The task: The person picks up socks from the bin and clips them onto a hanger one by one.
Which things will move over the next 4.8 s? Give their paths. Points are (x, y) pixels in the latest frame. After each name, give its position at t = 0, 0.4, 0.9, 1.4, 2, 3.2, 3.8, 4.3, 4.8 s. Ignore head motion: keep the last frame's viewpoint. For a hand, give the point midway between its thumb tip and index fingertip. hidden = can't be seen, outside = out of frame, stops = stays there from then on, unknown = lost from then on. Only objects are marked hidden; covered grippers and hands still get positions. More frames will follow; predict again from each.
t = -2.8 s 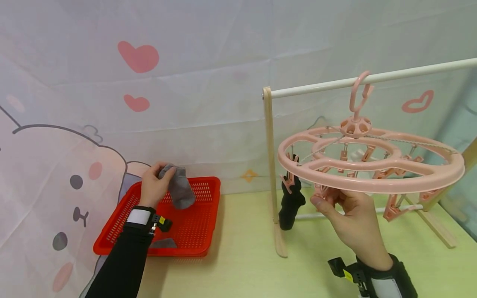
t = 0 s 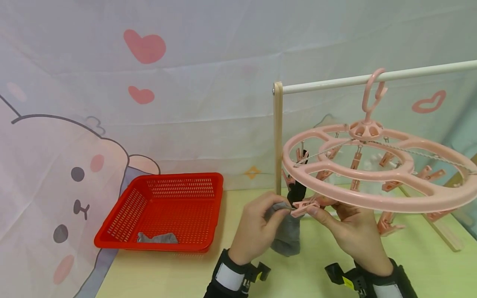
gray sock: (287, 232) (291, 233) (294, 234) (295, 233) (295, 233) (300, 233) (302, 229) (301, 226) (297, 222)
right hand: (313, 198) (311, 198) (311, 199) (312, 199) (310, 200) (310, 200) (308, 200) (319, 206) (337, 207)

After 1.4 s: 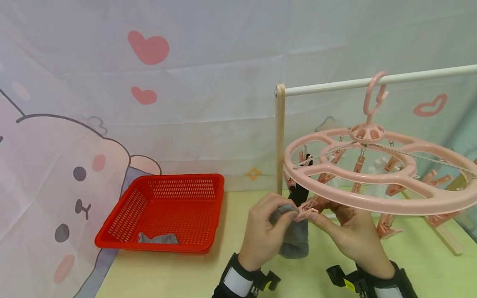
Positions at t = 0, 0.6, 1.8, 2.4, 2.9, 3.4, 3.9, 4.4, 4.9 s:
gray sock: (295, 234) (296, 234) (300, 235) (303, 230) (302, 227) (297, 224) (293, 219) (295, 220) (298, 220)
left hand: (299, 205) (300, 206) (300, 206) (298, 203) (295, 203) (288, 199) (282, 196) stops
right hand: (312, 200) (311, 202) (311, 201) (309, 202) (319, 208) (338, 209) (348, 213) (369, 206) (389, 203)

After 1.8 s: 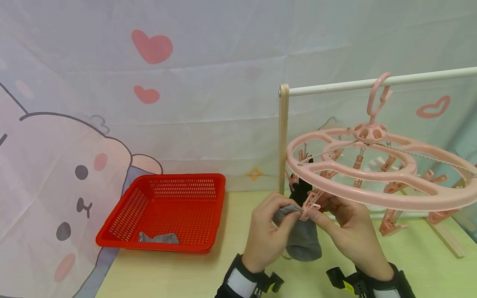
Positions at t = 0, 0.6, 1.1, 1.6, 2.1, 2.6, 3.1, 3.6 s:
gray sock: (302, 235) (304, 231) (303, 227) (299, 224) (295, 219) (296, 220) (300, 220) (313, 221)
left hand: (302, 206) (299, 203) (297, 202) (290, 199) (284, 196) stops
right hand: (312, 201) (311, 202) (321, 208) (340, 210) (350, 213) (372, 207) (392, 204) (398, 197)

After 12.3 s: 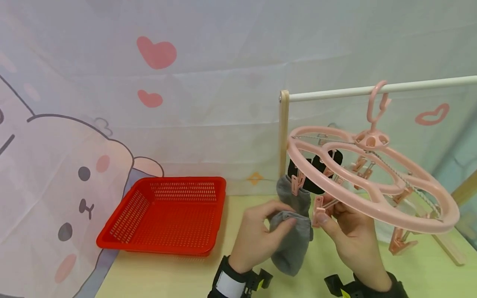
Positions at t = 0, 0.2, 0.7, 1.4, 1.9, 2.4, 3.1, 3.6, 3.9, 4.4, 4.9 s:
gray sock: (294, 243) (298, 244) (305, 248) (306, 247) (309, 244) (312, 243) (311, 241) (312, 243) (319, 244) (322, 241) (331, 242)
left hand: (297, 211) (302, 213) (309, 217) (310, 219) (312, 215) (312, 214) (311, 213) (312, 213) (315, 215) (314, 213) (311, 211)
right hand: (321, 204) (319, 204) (319, 202) (323, 202) (323, 201) (323, 201) (321, 202) (320, 201) (322, 202) (328, 200) (330, 198)

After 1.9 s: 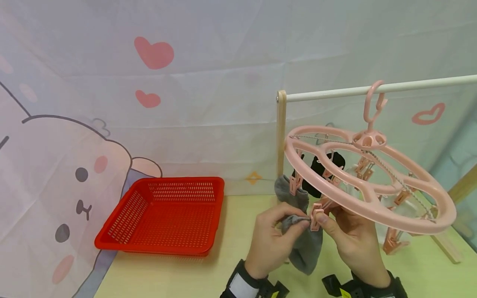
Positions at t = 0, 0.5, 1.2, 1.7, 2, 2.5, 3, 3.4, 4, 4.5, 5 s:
gray sock: (306, 244) (309, 242) (309, 241) (310, 242) (316, 244) (319, 240) (328, 241) (325, 232) (316, 211) (308, 203) (304, 195)
pink round clip hanger: (370, 174) (370, 175) (370, 174) (369, 174) (369, 175) (370, 175) (372, 175) (369, 172) (363, 160) (356, 154) (355, 152)
left hand: (309, 215) (309, 213) (309, 213) (309, 213) (312, 215) (312, 213) (309, 211) (302, 207) (288, 200) (282, 197) (277, 197)
right hand: (320, 201) (321, 201) (319, 202) (318, 201) (319, 202) (325, 200) (328, 197) (324, 188) (312, 174) (304, 166) (297, 159)

